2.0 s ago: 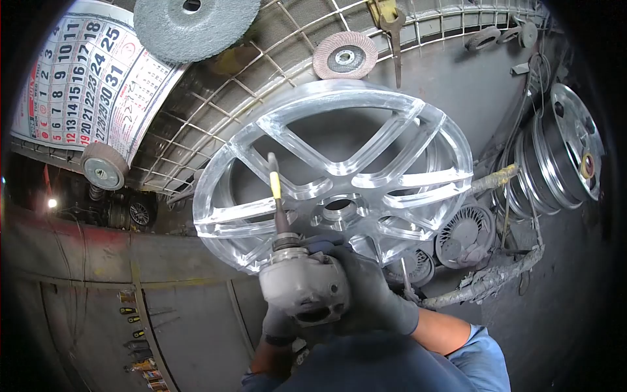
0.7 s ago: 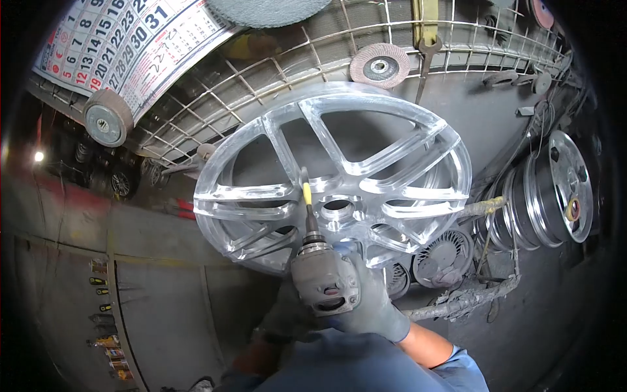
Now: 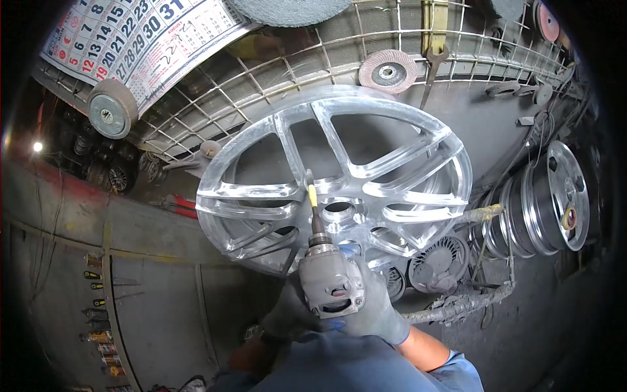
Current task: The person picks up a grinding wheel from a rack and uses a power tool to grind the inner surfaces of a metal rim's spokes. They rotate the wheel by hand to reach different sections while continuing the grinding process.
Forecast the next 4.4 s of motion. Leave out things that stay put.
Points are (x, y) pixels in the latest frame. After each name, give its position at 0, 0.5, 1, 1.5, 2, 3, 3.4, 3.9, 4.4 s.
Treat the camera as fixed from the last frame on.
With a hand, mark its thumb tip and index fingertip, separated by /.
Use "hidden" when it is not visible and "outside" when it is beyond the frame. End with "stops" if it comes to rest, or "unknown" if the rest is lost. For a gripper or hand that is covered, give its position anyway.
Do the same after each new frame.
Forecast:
angle grinder with yellow-banded bit: (327, 274) (329, 275) (337, 274) (336, 271) (328, 270) (347, 261) (373, 257) (349, 279) (378, 258)
left hand: (328, 327)/(336, 262) (332, 325)/(338, 261) (347, 316)/(346, 261) (332, 281)/(346, 262) (340, 325)/(337, 257) (334, 316)/(344, 248) (347, 317)/(353, 254) (339, 333)/(341, 245) (350, 323)/(359, 248)
right hand: (324, 311)/(329, 270) (324, 306)/(344, 251) (330, 306)/(333, 272) (324, 309)/(341, 262) (313, 304)/(330, 249) (328, 299)/(342, 267) (360, 286)/(377, 257) unknown

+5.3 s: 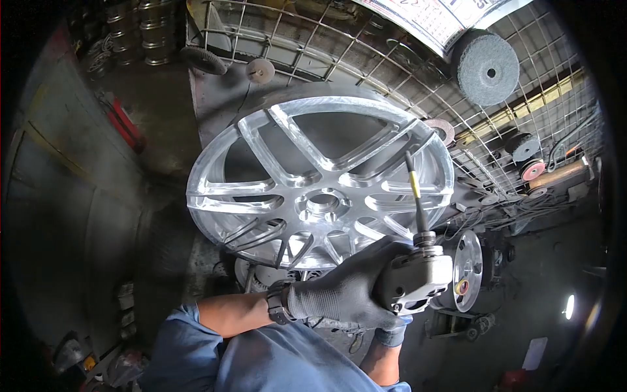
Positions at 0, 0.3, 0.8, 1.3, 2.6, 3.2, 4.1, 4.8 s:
angle grinder with yellow-banded bit: (422, 275) (432, 270) (431, 272) (423, 271) (365, 274) (348, 268) (328, 272) (343, 278)
left hand: (401, 314)/(415, 254) (407, 311)/(424, 246) (403, 313)/(422, 247) (394, 322)/(413, 249) (357, 311)/(367, 252) (357, 308)/(345, 249) (330, 302)/(320, 263) unknown
right hand: (367, 282)/(389, 260) (381, 274)/(407, 253) (375, 275)/(402, 253) unknown

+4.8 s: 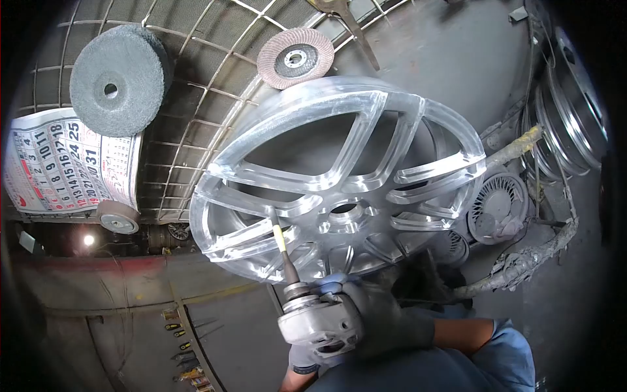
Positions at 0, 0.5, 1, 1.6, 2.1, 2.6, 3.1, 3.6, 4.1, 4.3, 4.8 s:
angle grinder with yellow-banded bit: (317, 319) (276, 338) (271, 344) (279, 334) (313, 315) (295, 321) (342, 297) (325, 314) (339, 303) (333, 309) (369, 294)
right hand: (334, 342)/(330, 294) (311, 347)/(304, 297) (308, 344)/(299, 298) (306, 341)/(301, 302) (332, 335)/(334, 296) (313, 343)/(311, 300) (344, 333)/(346, 286) (329, 346)/(333, 288) (341, 336)/(348, 280) (337, 341)/(338, 282) (359, 329)/(366, 278)

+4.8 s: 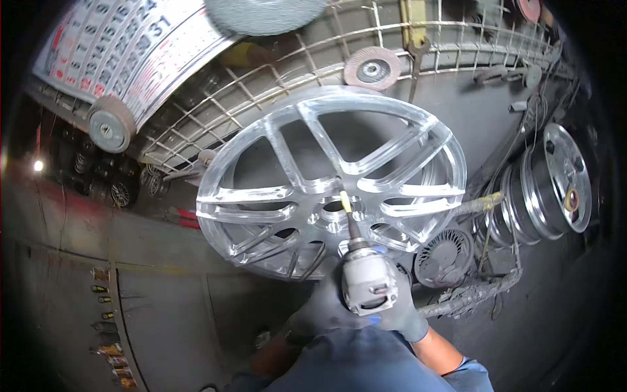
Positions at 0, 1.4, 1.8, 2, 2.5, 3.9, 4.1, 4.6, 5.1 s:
angle grinder with yellow-banded bit: (367, 275) (397, 342) (410, 340) (414, 333) (431, 296) (363, 291) (378, 275) (394, 256) (375, 225)
left hand: (374, 320)/(370, 263) (217, 229)/(207, 203) (205, 202)/(210, 167) (207, 198)/(209, 166) (192, 240)/(173, 222) (200, 229)/(179, 211) (284, 306)/(266, 250) (346, 345)/(368, 242) (335, 323)/(364, 215)
right hand: (347, 314)/(363, 263) (366, 353)/(378, 340) (376, 355)/(395, 335) (377, 345)/(392, 331) (368, 330)/(382, 305) (329, 329)/(346, 290) (332, 317)/(345, 287) (365, 289)/(393, 240) (353, 277)/(389, 219)

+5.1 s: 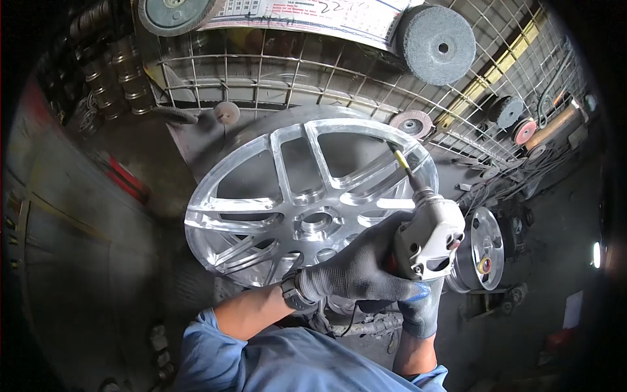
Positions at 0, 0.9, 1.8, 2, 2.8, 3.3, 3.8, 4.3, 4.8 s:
angle grinder with yellow-banded bit: (432, 233) (424, 217) (426, 244) (437, 240) (435, 242) (427, 249) (434, 245) (427, 244) (417, 252)
left hand: (419, 297)/(427, 225) (411, 290)/(423, 218) (415, 302)/(421, 233) (421, 302)/(430, 231) (417, 303)/(427, 230) (410, 305)/(419, 236) (413, 305)/(426, 234) (411, 304)/(422, 232) (406, 307)/(416, 236)
right hand: (392, 273)/(417, 234) (386, 265)/(413, 225) (387, 282)/(415, 239) (393, 280)/(419, 238) (391, 282)/(416, 243) (389, 289)/(417, 246) (386, 291)/(415, 245) (389, 282)/(415, 241) (380, 291)/(406, 249)

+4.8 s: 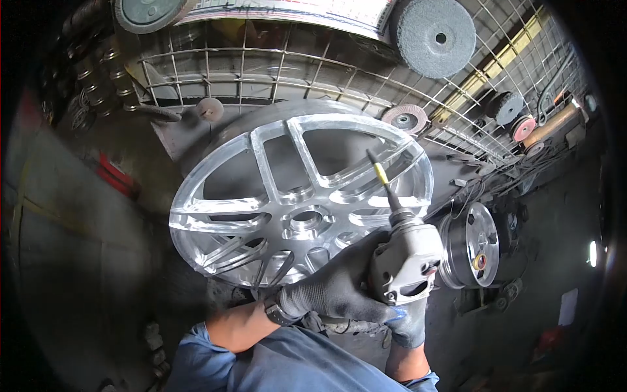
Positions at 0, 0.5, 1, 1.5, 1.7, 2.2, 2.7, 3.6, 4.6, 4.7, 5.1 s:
angle grinder with yellow-banded bit: (409, 257) (439, 259) (427, 254) (393, 261) (415, 256) (405, 258) (407, 253) (391, 260) (355, 270) (359, 271) (359, 267)
left hand: (397, 317)/(409, 240) (418, 318)/(430, 243) (407, 314)/(417, 235) (380, 319)/(389, 245) (393, 316)/(407, 238) (386, 318)/(398, 242) (388, 314)/(400, 235) (374, 319)/(388, 242) (348, 326)/(349, 247) (354, 324)/(353, 248) (359, 319)/(357, 251)

